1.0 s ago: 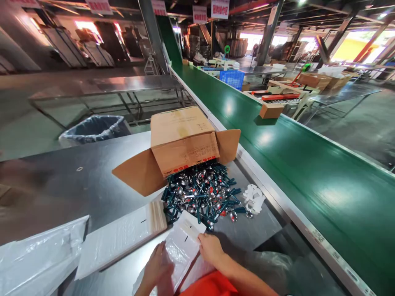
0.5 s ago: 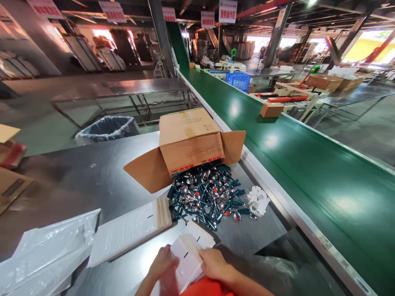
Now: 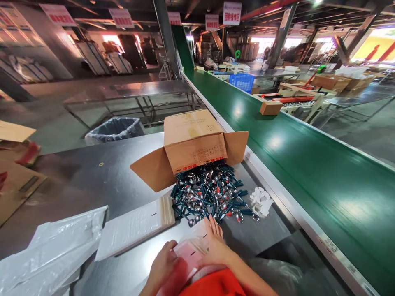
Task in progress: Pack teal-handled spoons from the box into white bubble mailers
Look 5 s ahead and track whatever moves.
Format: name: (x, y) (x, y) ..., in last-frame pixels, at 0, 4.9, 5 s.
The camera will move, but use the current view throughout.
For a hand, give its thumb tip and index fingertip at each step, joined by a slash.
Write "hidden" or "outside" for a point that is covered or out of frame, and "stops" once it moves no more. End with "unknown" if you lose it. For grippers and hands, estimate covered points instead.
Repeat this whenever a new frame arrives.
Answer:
stack of white bubble mailers: (183, 265) (173, 265) (173, 265)
bunch of teal-handled spoons: hidden (209, 206) (204, 213)
left hand: (174, 259)/(177, 248) (173, 230)/(171, 226) (176, 216)/(183, 220)
right hand: (196, 270)/(204, 218) (209, 198)/(210, 196) (208, 204)/(207, 201)

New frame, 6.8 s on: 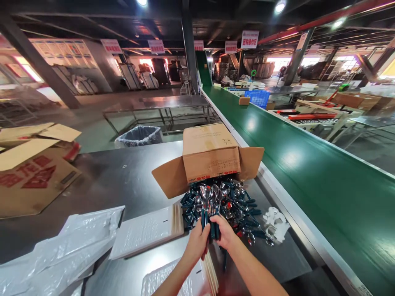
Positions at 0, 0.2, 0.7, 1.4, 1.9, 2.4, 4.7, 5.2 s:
bunch of teal-handled spoons: (209, 215) (209, 220) (208, 236) (195, 264) (193, 270) (187, 257) (179, 270) (182, 268)
left hand: (212, 221)/(209, 222) (206, 228)/(206, 226) (200, 236)/(191, 249) (181, 228)/(179, 226) (174, 229)/(179, 225) (166, 238)/(168, 232) unknown
right hand: (210, 219)/(210, 215) (207, 225)/(209, 221) (207, 236)/(206, 233) (200, 257)/(188, 272) (199, 274)/(185, 288) (207, 235)/(200, 242) (198, 263)/(198, 258) (197, 261)/(194, 258)

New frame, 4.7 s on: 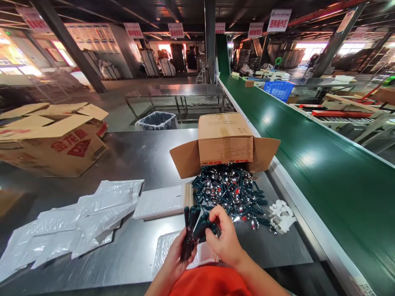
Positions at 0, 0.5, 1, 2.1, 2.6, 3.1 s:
bunch of teal-handled spoons: (194, 230) (195, 232) (197, 230) (207, 232) (221, 229) (234, 235)
right hand: (210, 229)/(211, 224) (210, 227)/(208, 224) (208, 222)/(205, 214) (203, 229)/(204, 222) (214, 225)/(219, 224) (246, 221)/(247, 227)

